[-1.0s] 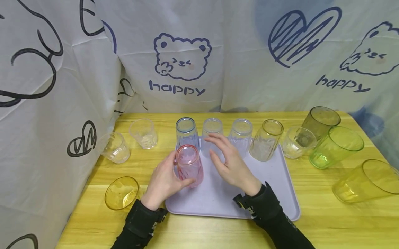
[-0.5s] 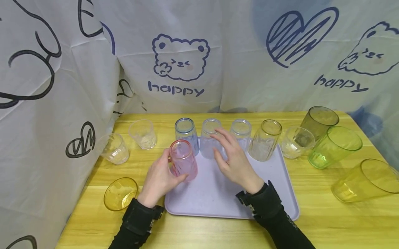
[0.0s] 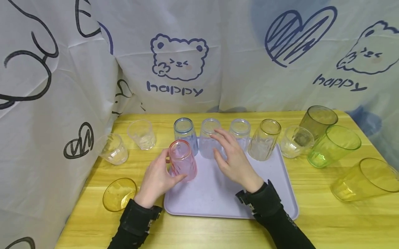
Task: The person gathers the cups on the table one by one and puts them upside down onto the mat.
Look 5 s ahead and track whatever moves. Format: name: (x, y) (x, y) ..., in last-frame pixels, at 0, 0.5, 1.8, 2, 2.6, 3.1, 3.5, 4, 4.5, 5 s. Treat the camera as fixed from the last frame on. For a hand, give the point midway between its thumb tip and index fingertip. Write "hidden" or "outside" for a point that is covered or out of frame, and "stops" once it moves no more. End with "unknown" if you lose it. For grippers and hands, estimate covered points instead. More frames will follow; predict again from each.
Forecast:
tall yellow glass: (363, 181) (363, 181) (363, 181) (363, 181) (363, 181) (363, 181) (363, 181) (363, 181) (363, 181) (352, 176)
left hand: (180, 162) (180, 162) (179, 148) (179, 144) (211, 136) (266, 144) (291, 148) (299, 158) (297, 164) (294, 164)
right hand: (210, 142) (212, 140) (218, 140) (223, 139) (258, 140) (323, 141) (398, 151) (388, 160) (370, 164) (344, 167)

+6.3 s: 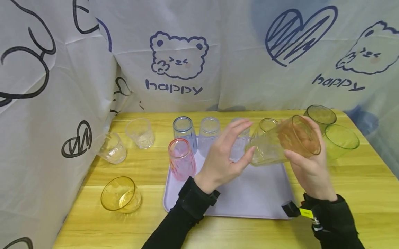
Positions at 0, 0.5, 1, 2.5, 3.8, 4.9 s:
tall yellow glass: (284, 142) (254, 127) (252, 129) (237, 138) (228, 155) (226, 144)
left hand: (249, 136) (230, 134) (233, 138) (226, 142) (226, 148) (214, 133)
right hand: (284, 133) (270, 120) (264, 122) (262, 122) (220, 158) (217, 147)

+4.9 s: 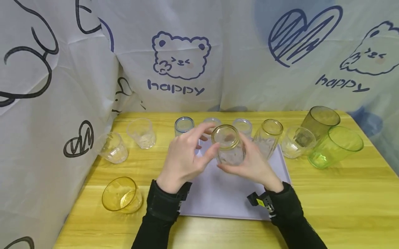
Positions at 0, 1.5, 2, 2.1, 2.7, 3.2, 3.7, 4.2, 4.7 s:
tall yellow glass: (228, 145) (210, 161) stops
left hand: (216, 134) (188, 148) (189, 148) (189, 147) (190, 149) (193, 148) (197, 145) (203, 141) (217, 138)
right hand: (219, 148) (206, 158) (208, 159) (209, 159) (207, 158) (209, 155) (212, 149) (220, 142) (241, 134)

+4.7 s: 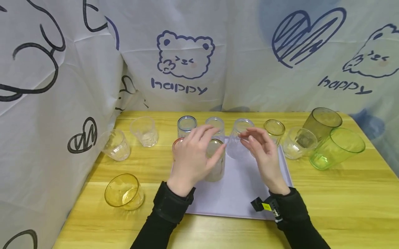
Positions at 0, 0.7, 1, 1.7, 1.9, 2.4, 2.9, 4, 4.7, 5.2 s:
tall green glass: (337, 149) (337, 149) (337, 149) (337, 149) (337, 149) (339, 147) (339, 148) (349, 135) (283, 125) (258, 127)
left hand: (220, 136) (263, 130) (282, 131) (310, 142) (314, 145) (310, 151) (308, 153) (294, 139) (236, 120) (229, 125)
right hand: (244, 133) (306, 135) (342, 136) (359, 143) (352, 143) (339, 142) (329, 141) (329, 133) (278, 119) (263, 119)

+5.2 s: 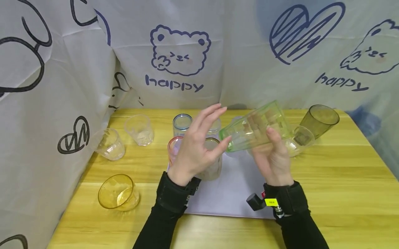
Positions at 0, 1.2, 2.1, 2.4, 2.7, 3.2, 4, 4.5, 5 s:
tall green glass: (256, 129) (258, 131) (247, 132) (245, 138) (245, 147) (239, 150) (237, 151) (247, 150) (243, 160)
left hand: (226, 124) (244, 139) (236, 136) (232, 140) (234, 145) (235, 145) (238, 139) (216, 136) (212, 149)
right hand: (261, 118) (263, 117) (270, 116) (270, 121) (256, 135) (231, 150) (234, 150) (236, 150) (234, 155)

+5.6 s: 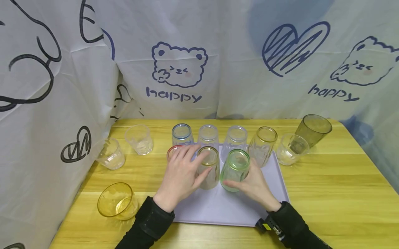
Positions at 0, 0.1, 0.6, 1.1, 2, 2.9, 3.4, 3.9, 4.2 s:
left hand: (209, 159) (208, 159) (205, 159) (206, 160) (206, 160) (206, 159) (208, 154) (220, 144) (239, 139)
right hand: (225, 166) (224, 167) (231, 168) (231, 168) (230, 167) (235, 167) (250, 167) (275, 152) (303, 141)

